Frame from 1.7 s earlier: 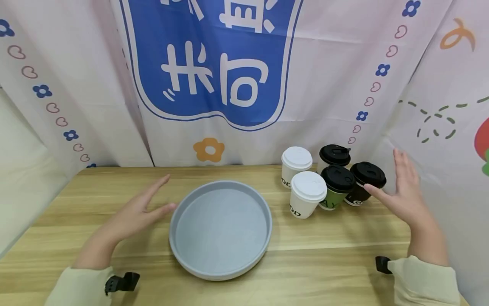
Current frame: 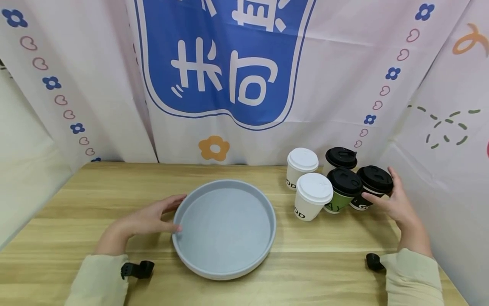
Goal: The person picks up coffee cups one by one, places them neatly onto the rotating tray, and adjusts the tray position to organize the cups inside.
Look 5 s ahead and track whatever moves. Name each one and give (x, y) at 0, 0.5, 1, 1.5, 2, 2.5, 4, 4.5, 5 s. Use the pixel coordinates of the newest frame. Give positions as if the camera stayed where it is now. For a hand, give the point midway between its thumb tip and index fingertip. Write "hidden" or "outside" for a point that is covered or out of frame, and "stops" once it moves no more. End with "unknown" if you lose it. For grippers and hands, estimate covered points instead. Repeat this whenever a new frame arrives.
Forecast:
black coffee cup with black lid: (371, 188) (371, 188) (371, 187) (379, 185) (391, 183) (397, 180) (364, 187) (315, 187) (273, 196)
right hand: (371, 178) (369, 177) (367, 179) (375, 176) (386, 174) (392, 175) (361, 182) (312, 181) (270, 191)

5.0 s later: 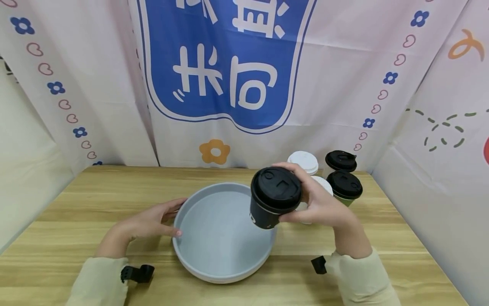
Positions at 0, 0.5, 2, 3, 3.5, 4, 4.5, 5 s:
black coffee cup with black lid: (273, 197) (250, 214) (226, 241) stops
right hand: (270, 192) (246, 209) (222, 237) (226, 230) (241, 216) (262, 204) (289, 186) (321, 172)

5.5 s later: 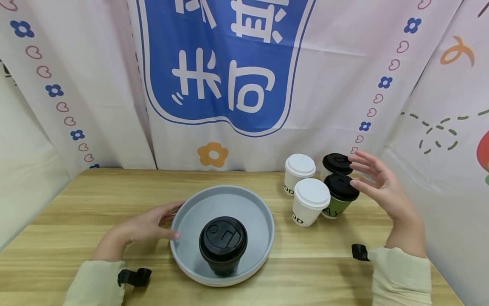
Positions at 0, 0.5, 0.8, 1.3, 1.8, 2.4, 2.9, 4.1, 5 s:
green coffee cup with black lid: (338, 196) (338, 196) (338, 196) (338, 196) (339, 196) (342, 196) (349, 195) (357, 196) (357, 196)
right hand: (346, 167) (350, 175) (345, 181) (338, 185) (333, 186) (335, 187) (342, 186) (354, 189) (355, 191)

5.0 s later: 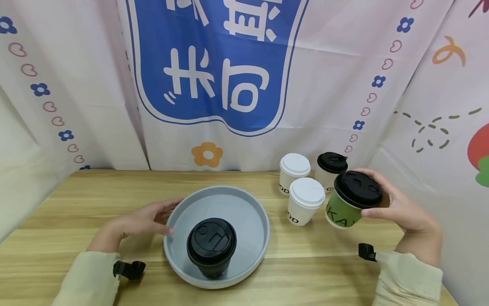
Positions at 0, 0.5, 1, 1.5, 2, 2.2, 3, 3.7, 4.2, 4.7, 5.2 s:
green coffee cup with black lid: (352, 199) (348, 200) (344, 201) (339, 203) (336, 205) (333, 205) (324, 207) (320, 205) (314, 202) (289, 210) (270, 216)
left hand: (174, 213) (176, 211) (178, 208) (181, 205) (169, 202) (159, 208) (166, 235) (165, 232) (165, 228) stops
right hand: (350, 191) (346, 192) (343, 193) (339, 195) (334, 197) (332, 198) (321, 200) (318, 198) (311, 196) (285, 202) (265, 210)

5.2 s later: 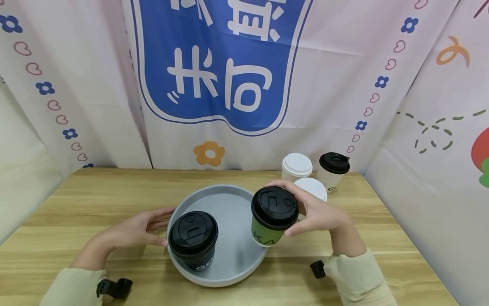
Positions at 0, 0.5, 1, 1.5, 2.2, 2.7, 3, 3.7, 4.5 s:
green coffee cup with black lid: (273, 216) (259, 221) (249, 228) (241, 236) (238, 242) stops
right hand: (268, 209) (254, 214) (243, 223) (236, 231) (231, 240) (232, 238) (234, 237) (262, 207) (305, 179)

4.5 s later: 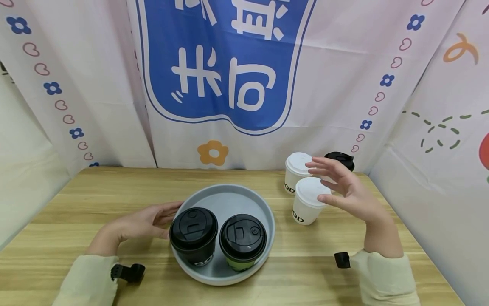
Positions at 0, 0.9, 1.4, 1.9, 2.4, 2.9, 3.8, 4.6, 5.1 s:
white coffee cup with white lid: (310, 201) (310, 201) (310, 201) (312, 201) (313, 202) (312, 202) (318, 199) (321, 197) (323, 196)
right hand: (309, 178) (319, 181) (316, 187) (310, 191) (307, 193) (306, 193) (311, 191) (314, 189) (314, 188)

